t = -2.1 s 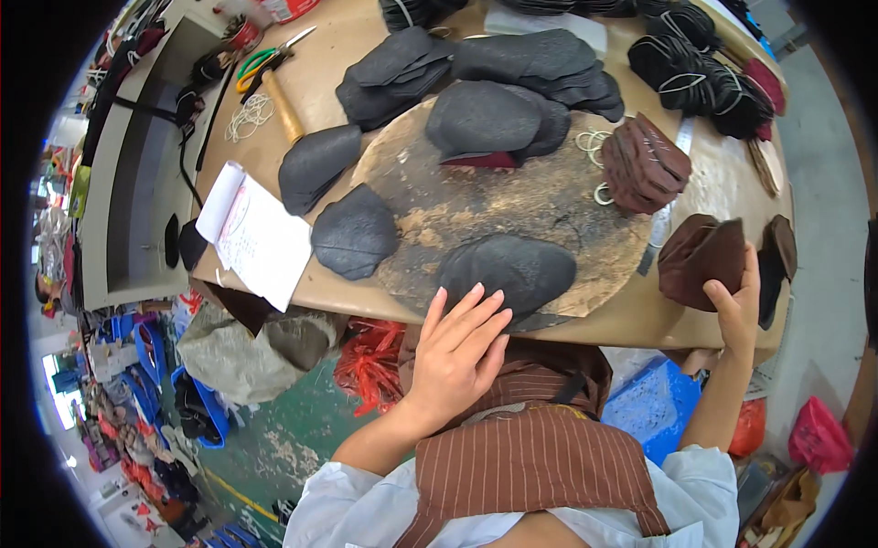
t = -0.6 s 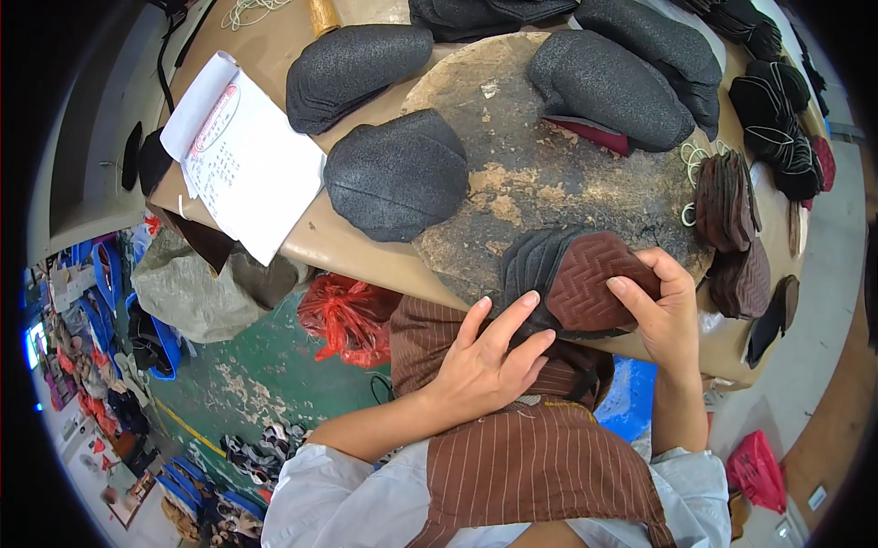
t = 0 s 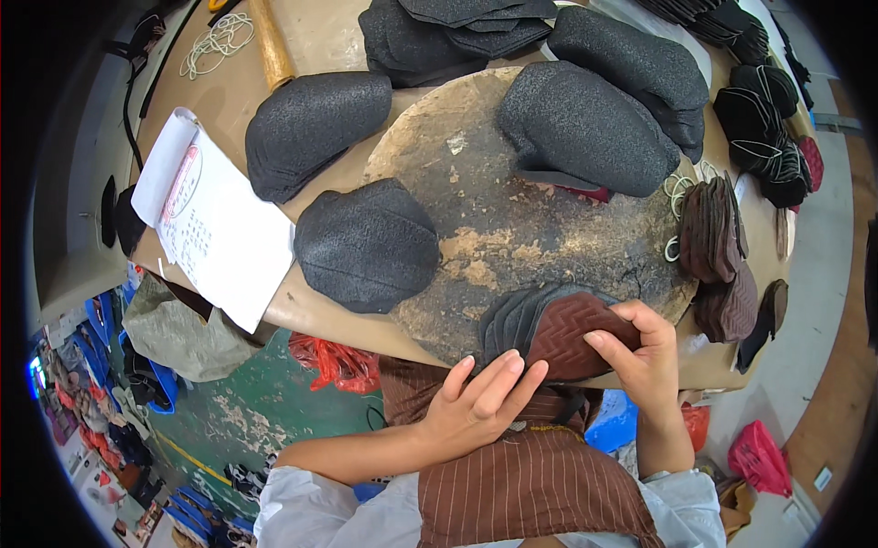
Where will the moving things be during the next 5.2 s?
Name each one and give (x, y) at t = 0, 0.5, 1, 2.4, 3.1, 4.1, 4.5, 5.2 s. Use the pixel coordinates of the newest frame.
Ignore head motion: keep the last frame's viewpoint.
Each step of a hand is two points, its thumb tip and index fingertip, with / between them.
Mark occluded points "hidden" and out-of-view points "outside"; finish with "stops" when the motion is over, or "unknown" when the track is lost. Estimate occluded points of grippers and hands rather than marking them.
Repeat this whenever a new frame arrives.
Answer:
brown quilted fabric piece: (579, 336) (560, 354) (579, 338) (559, 392) (564, 469) (510, 288) (497, 253) (488, 260)
black felt piece: (366, 245) (366, 245) (366, 245) (366, 245) (381, 310) (421, 234) (421, 234) hidden
black felt piece: hidden (565, 320) hidden (557, 367) hidden hidden hidden hidden
left hand: (508, 389)/(538, 364) (527, 383)/(521, 376) (547, 397)/(544, 343) (433, 365)/(448, 320) (336, 286)/(346, 286) (487, 346)/(463, 275) (475, 373)/(451, 315) (463, 368)/(441, 325)
right hand: (588, 336)/(596, 323) (584, 363)/(587, 339) (607, 328)/(626, 330) (600, 390)/(614, 371) (594, 470)/(594, 470) (505, 261)/(496, 251) (493, 240)/(492, 231) (490, 247)/(493, 236)

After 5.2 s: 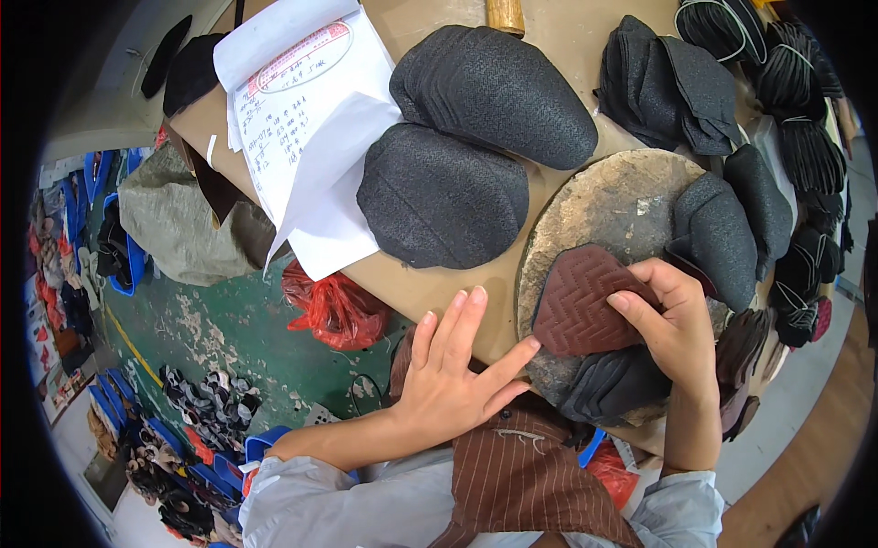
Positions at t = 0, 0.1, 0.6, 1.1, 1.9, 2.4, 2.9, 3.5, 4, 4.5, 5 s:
brown quilted fabric piece: (587, 301) (588, 302) (595, 295) (635, 307) (624, 320) stops
brown quilted fabric piece: hidden hidden hidden (726, 400) (724, 428) (618, 387) (614, 384) (610, 379) (601, 279) (601, 272) (601, 272)
brown quilted fabric piece: hidden hidden hidden hidden hidden hidden hidden hidden (723, 399) (720, 434) (618, 383)
left hand: (519, 386)/(526, 344) (518, 391)/(513, 347) (556, 403)/(592, 323) (568, 365)/(587, 283) (534, 433)/(582, 400) (528, 430)/(570, 410) (536, 437)/(566, 415) (572, 444)/(613, 401) (602, 289)/(634, 223) (534, 441)/(576, 419) (531, 423)/(568, 406)
right hand: (612, 299)/(614, 289) (611, 300)/(615, 290) (619, 300)/(646, 299) (742, 406)/(748, 395) (729, 441)/(742, 431) (640, 388)/(650, 371) (639, 390)/(648, 376) (638, 389)/(660, 386) (726, 408)/(750, 394) (717, 445)/(731, 435) (633, 382)/(642, 369)

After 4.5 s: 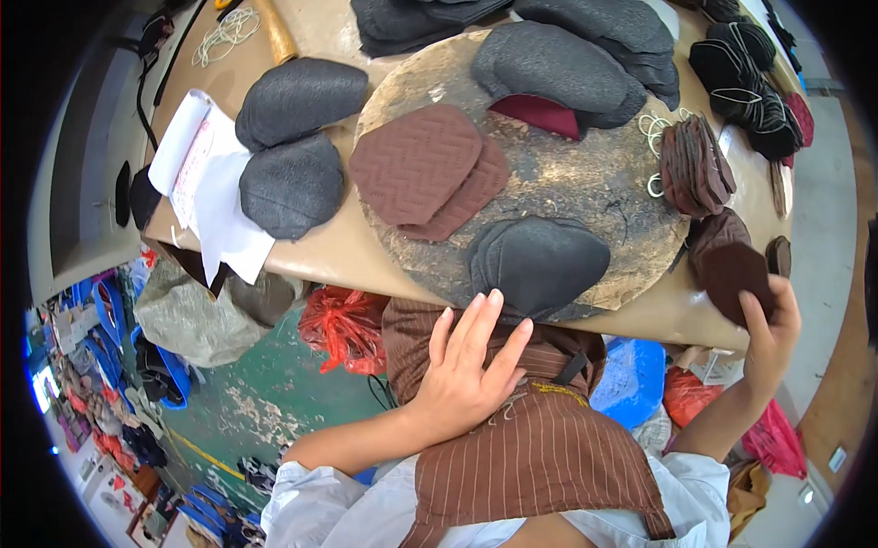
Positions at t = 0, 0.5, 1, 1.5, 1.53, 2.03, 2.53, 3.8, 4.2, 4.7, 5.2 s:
brown quilted fabric piece: (737, 281) (562, 270) (559, 269) (554, 270) (554, 269) (560, 266) (549, 290) (558, 381) (532, 380) (532, 367) (397, 307)
black felt piece: (551, 264) hidden hidden hidden hidden hidden (571, 263) (557, 398) (536, 389) (536, 366) (404, 301)
left hand: (513, 369)/(528, 324) (502, 352)/(517, 315) (493, 360)/(496, 330) (490, 363)/(489, 332) (493, 365)/(493, 334) (549, 364)/(555, 296) (524, 291)/(525, 234) (528, 384)/(551, 366) (515, 380)/(531, 361) (511, 370)/(528, 346) (421, 319)/(411, 290)
right hand: (740, 295)/(752, 277) (572, 260)/(577, 242) (568, 258)/(576, 242) (566, 257)/(577, 247) (566, 258)/(577, 248) (556, 257)/(576, 248) (581, 295)/(603, 283) (594, 407)/(579, 374) (578, 397)/(566, 383) (575, 369)/(567, 364) (613, 272)/(613, 267)

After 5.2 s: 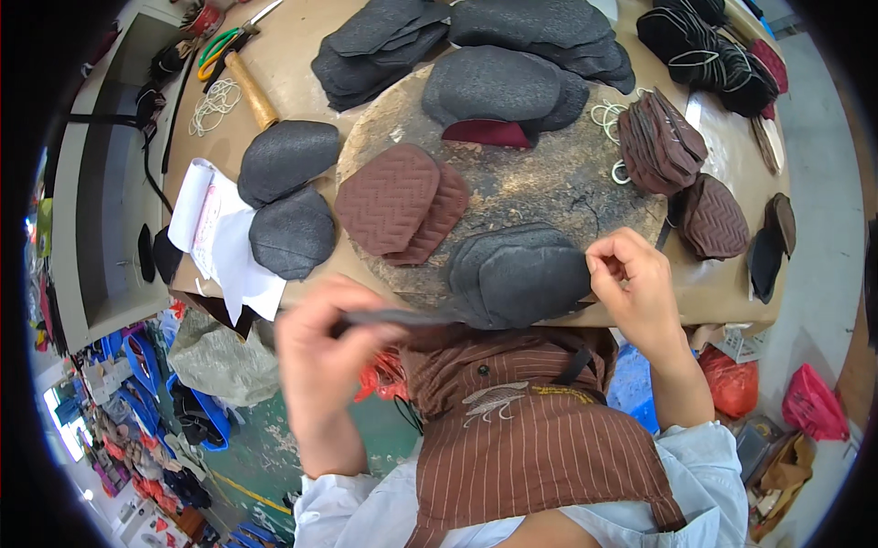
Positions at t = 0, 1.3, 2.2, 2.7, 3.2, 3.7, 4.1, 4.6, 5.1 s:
brown quilted fabric piece: (391, 323) (364, 196) stops
brown quilted fabric piece: (713, 216) (600, 364) (564, 385) (600, 360) (564, 366) (540, 287) stops
black felt piece: (535, 282) (535, 282) (535, 282) (535, 282) (535, 282) hidden hidden hidden (531, 248)
left hand: (408, 331)/(395, 306) (592, 355)/(582, 342) (530, 328)/(522, 334) (578, 357)/(576, 332) (542, 377)/(535, 361) (507, 352)/(507, 321) (506, 354)/(501, 335) (529, 359)/(530, 317) (547, 366)/(522, 320)
right hand: (595, 266)/(594, 261) (607, 342)/(614, 328) (581, 363)/(581, 346) (616, 323)/(609, 317) (582, 351)/(578, 331) (559, 268)/(561, 259) (556, 266)/(559, 258) (551, 267)/(555, 261) (575, 283)/(582, 268)

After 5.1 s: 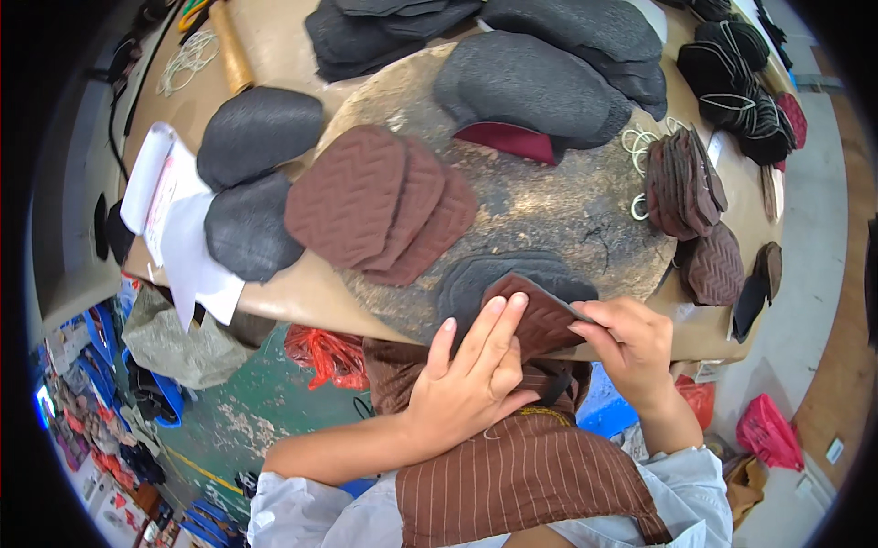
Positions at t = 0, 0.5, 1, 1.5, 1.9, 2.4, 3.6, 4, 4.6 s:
brown quilted fabric piece: (538, 316) (544, 347) (382, 206) (382, 206) (382, 206) (382, 206) (382, 206) (382, 206) hidden
brown quilted fabric piece: hidden hidden (707, 257) (710, 272) (555, 303) (546, 307) (537, 307) (547, 297) (378, 202)
black felt piece: (546, 290) (561, 330) hidden hidden hidden hidden hidden hidden hidden
left hand: (526, 392)/(509, 347) (528, 351)/(507, 283) (499, 363)/(496, 297) (494, 381)/(508, 334) (491, 375)/(503, 335) (481, 371)/(499, 342) (507, 371)/(498, 343) (536, 347)/(511, 312) (369, 219)/(316, 153)
right hand: (572, 317)/(582, 302) (591, 342)/(617, 321) (720, 263)/(741, 241) (722, 285)/(735, 272) (569, 290)/(572, 273) (559, 292)/(566, 275) (570, 309)/(583, 294) (585, 302)/(608, 297) (722, 263)/(737, 235)

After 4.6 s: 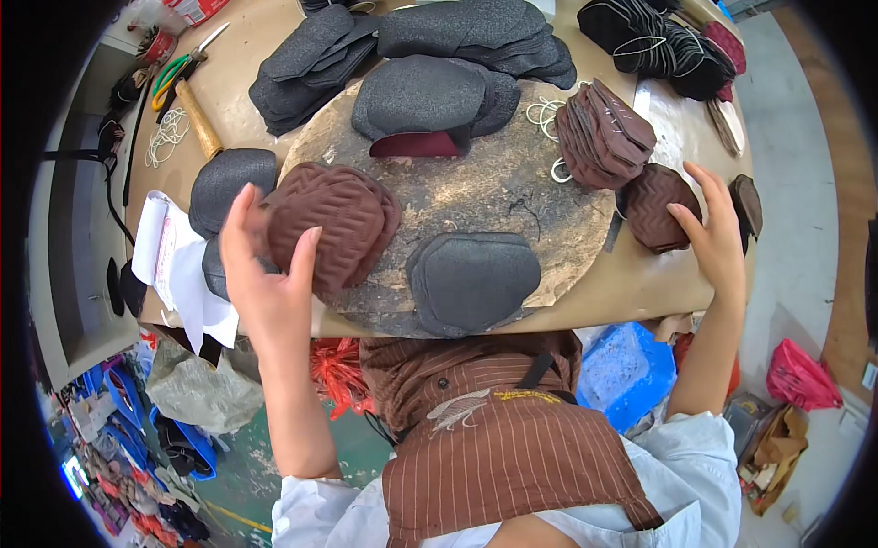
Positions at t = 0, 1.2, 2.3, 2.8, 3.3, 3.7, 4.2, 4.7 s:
brown quilted fabric piece: (661, 207) (496, 285) (488, 296) (483, 298) (364, 256) (325, 232) stops
brown quilted fabric piece: hidden hidden hidden hidden hidden (663, 207) (504, 300) (493, 276)
left hand: (319, 239)/(269, 196) (454, 363)/(463, 333) (475, 356)/(459, 335) (471, 314)/(453, 268) (345, 253)/(317, 207) (479, 361)/(475, 308) (470, 360)/(461, 319) (470, 363)/(466, 325)
right hand: (675, 206)/(683, 173) (502, 271)/(505, 253) (512, 296)/(520, 278) (521, 295)/(540, 280) (641, 234)/(647, 213) (680, 209)/(689, 170) (512, 296)/(513, 267) (490, 261)/(491, 250)

